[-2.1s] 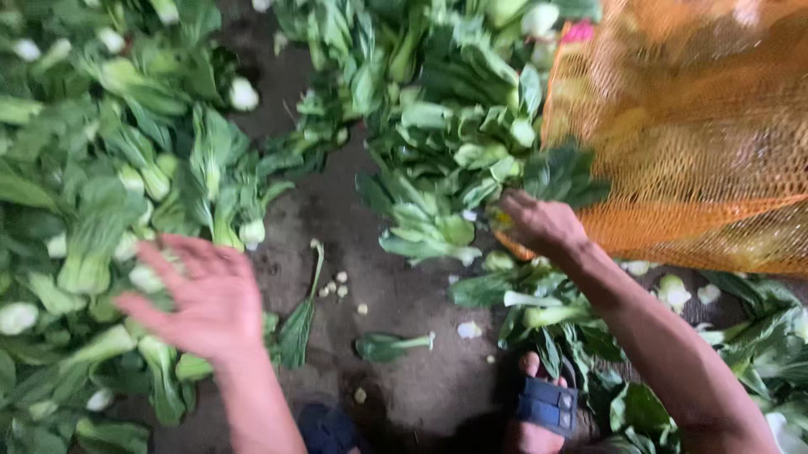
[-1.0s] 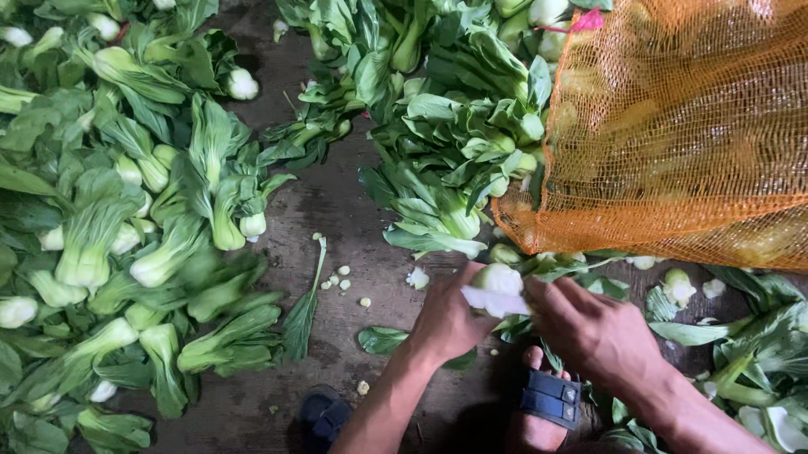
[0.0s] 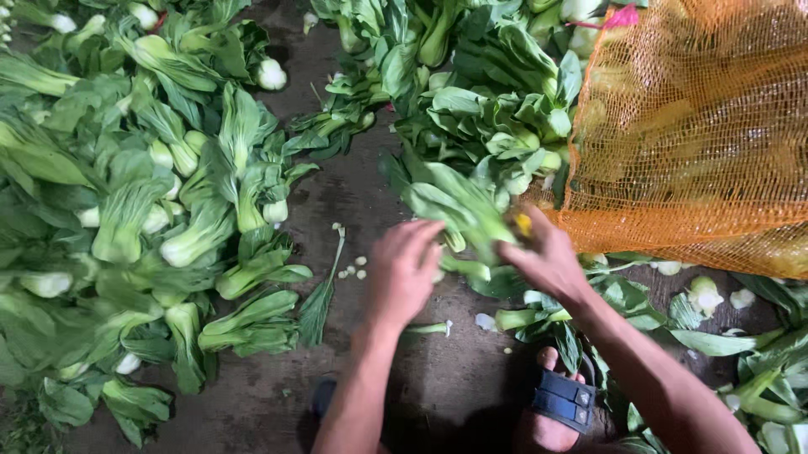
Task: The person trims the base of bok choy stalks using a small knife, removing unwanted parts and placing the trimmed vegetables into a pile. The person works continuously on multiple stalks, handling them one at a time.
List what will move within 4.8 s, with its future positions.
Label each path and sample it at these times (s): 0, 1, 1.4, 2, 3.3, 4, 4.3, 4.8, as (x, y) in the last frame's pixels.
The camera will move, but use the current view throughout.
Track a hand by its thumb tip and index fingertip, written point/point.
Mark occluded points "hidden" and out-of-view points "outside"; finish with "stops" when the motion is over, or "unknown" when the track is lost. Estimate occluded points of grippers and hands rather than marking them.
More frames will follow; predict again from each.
small knife with yellow handle: (521, 223) (672, 294) (546, 339) (577, 277) (624, 298) (563, 337) (577, 354) (516, 388)
bok choy head: (462, 212) (500, 316) (507, 321) (504, 360) hidden hidden hidden hidden
bok choy head: hidden (426, 221) (426, 221) (426, 221) (404, 240) (485, 372) (471, 349) (486, 372)
left hand: (447, 246)/(446, 218) (500, 347)/(495, 297) (519, 362)/(518, 298) (503, 405)/(517, 345) (378, 257)/(401, 240) (483, 425)/(501, 337) (482, 402)/(471, 321) (478, 401)/(478, 345)
right hand: (497, 244)/(511, 207) (597, 340)/(597, 304) (575, 360)/(561, 312) (605, 305)/(613, 285) (581, 325)/(591, 296) (525, 403)/(518, 346) (539, 406)/(556, 357) (557, 383)/(546, 361)

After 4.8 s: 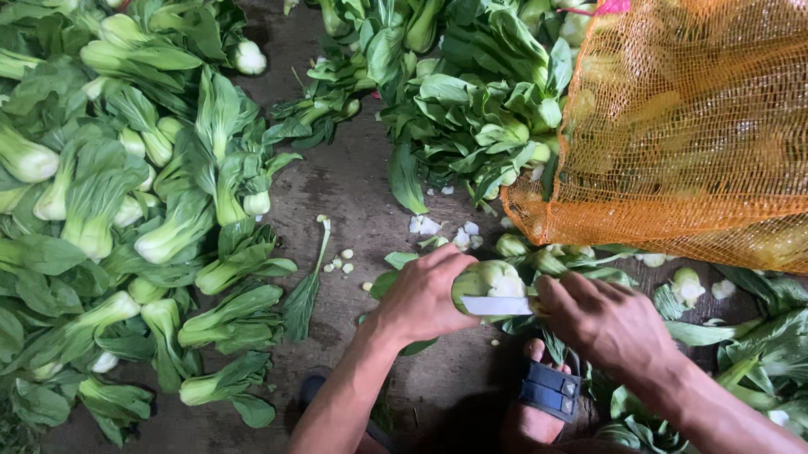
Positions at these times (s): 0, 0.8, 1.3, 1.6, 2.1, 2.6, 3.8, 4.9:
small knife with yellow handle: (515, 305) (555, 164) (600, 222) (579, 280) (630, 276) (579, 276) (626, 228) (603, 194)
bok choy head: hidden (527, 159) (537, 257) (519, 266) (535, 282) (507, 256) (512, 273) (493, 290)
bok choy head: hidden hidden (503, 170) (503, 170) (503, 170) (503, 170) (578, 209) (546, 253)
left hand: (478, 320)/(477, 268) (235, 233)/(272, 192) (513, 298)/(513, 252) (511, 287)/(499, 248) (556, 324)/(557, 282) (515, 280)/(510, 259) (524, 280)/(514, 209) (523, 307)/(518, 250)
right hand: (555, 298)/(545, 276) (545, 179)/(551, 152) (544, 271)/(566, 216) (551, 295)/(563, 251) (573, 297)/(573, 267) (585, 303)/(580, 262) (575, 248)/(593, 183) (616, 225)/(620, 201)

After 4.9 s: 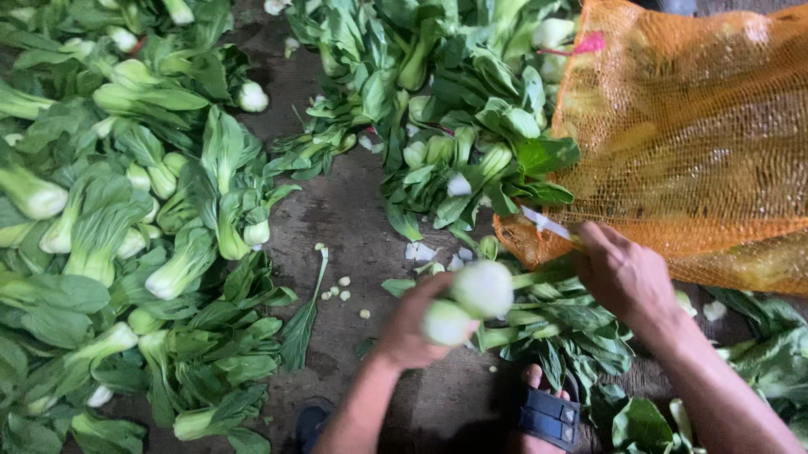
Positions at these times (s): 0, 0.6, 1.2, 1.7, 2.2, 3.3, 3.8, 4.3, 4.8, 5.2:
small knife with yellow handle: (555, 228) (557, 226) (518, 316) (578, 258) (569, 234) (613, 244) (532, 294) (594, 249) (493, 150) (558, 249)
bok choy head: (446, 323) (435, 298) (465, 320) (451, 297) hidden hidden hidden hidden hidden hidden
bok choy head: hidden (509, 232) (505, 293) (478, 286) hidden hidden hidden hidden hidden hidden
bok choy head: hidden hidden hidden hidden hidden (444, 243) (510, 288) (519, 282) (485, 286) (465, 280)
bok choy head: hidden hidden hidden hidden hidden hidden hidden hidden (488, 136) (505, 267)
left hand: (472, 339)/(470, 284) (431, 260)/(452, 264) (487, 317)/(487, 275) (478, 290)/(465, 271) (322, 139)/(323, 140) (472, 251)/(467, 228) (516, 301)/(502, 268) (531, 306)/(512, 261) (509, 288)/(498, 280) (505, 288)/(500, 255)
right hand: (568, 257)/(571, 235) (533, 254)/(533, 237) (553, 333)/(543, 302) (576, 286)/(582, 270) (554, 238)/(553, 215) (577, 277)/(564, 253) (571, 321)/(560, 299) (582, 252)/(593, 251) (475, 162)/(485, 148) (529, 284)/(523, 257)

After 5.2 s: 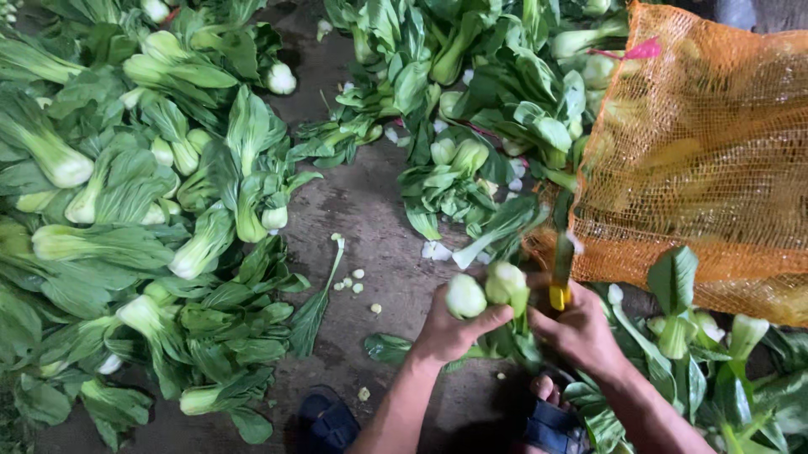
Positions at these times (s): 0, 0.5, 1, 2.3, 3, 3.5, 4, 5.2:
small knife with yellow handle: (561, 275) (618, 291) (538, 319) (562, 321) (626, 301) (613, 307) (574, 283) (559, 328)
bok choy head: (466, 298) (465, 308) (483, 322) (493, 315) (405, 232) hidden hidden hidden
bok choy head: (506, 288) (503, 298) (523, 298) (525, 304) (430, 217) hidden hidden hidden
bok choy head: (465, 164) (465, 164) (465, 164) (465, 164) (465, 164) (486, 186) (525, 306) (533, 318)
left hand: (503, 309)/(502, 276) (500, 327)/(486, 295) (500, 334)/(492, 305) (525, 327)/(512, 296) (364, 213)/(388, 192) (480, 204)/(464, 171) (528, 331)/(513, 280) (538, 352)/(519, 301)
right hand: (529, 306)/(525, 279) (579, 321)/(576, 298) (551, 339)/(548, 304) (566, 341)/(566, 313) (613, 315)/(620, 311) (594, 326)/(590, 310) (529, 329)/(555, 284) (584, 351)/(583, 326)

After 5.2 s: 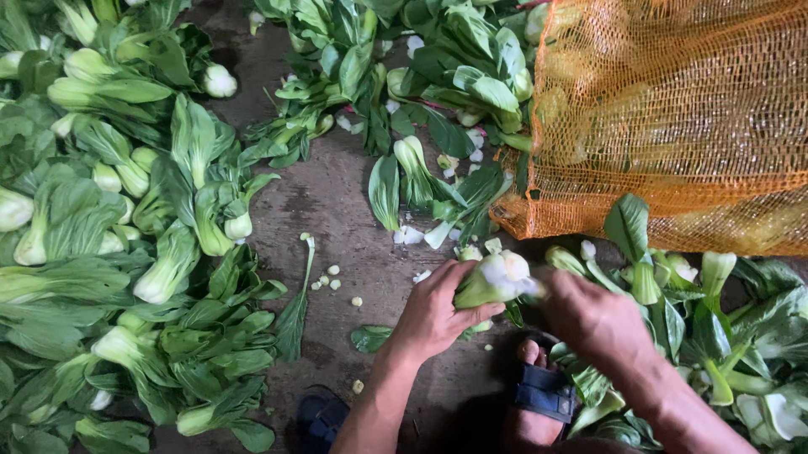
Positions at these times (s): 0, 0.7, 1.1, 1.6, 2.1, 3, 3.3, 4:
small knife with yellow handle: (524, 286) (571, 246) (571, 247) (579, 244) (590, 269) (773, 334) outside outside
orange mesh sack of bok choy: (669, 124) (669, 124) (669, 124) (669, 124) (669, 124) outside outside outside
bok choy head: (492, 280) (399, 153) (434, 225) (221, 131) hidden hidden hidden hidden
bok choy head: (414, 170) (449, 196) (469, 211) (275, 119) hidden hidden hidden hidden
left hand: (499, 312)/(479, 266) (426, 166)/(392, 162) (461, 232)/(437, 208) (194, 149)/(236, 141) (483, 260)/(448, 216) (575, 224)/(604, 219) (699, 134)/(720, 134) (755, 134)/(752, 122)
right hand: (550, 305)/(545, 280) (558, 270)/(546, 273) (554, 270)/(545, 264) (550, 255)/(546, 245) (564, 284)/(559, 284) (727, 324)/(712, 318) outside outside

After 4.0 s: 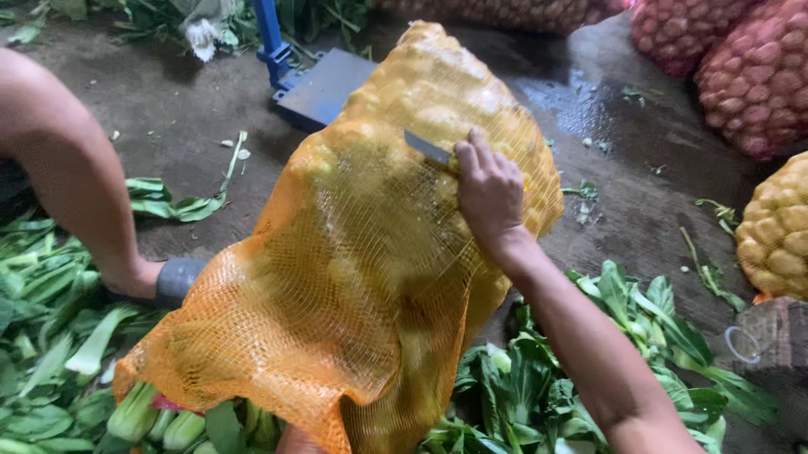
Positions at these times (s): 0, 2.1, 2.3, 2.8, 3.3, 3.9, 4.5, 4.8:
small knife with yellow handle: (437, 154) hidden hidden hidden hidden (474, 117) stops
orange mesh sack of bok choy: (372, 246) hidden (392, 274) (395, 267) (423, 226) (426, 202) (432, 195) (427, 211)
left hand: (334, 318)/(334, 300) outside outside (267, 417)/(291, 402) (319, 234)/(336, 224) (357, 194)/(371, 186) (380, 199)/(393, 192) (347, 247)/(365, 236)

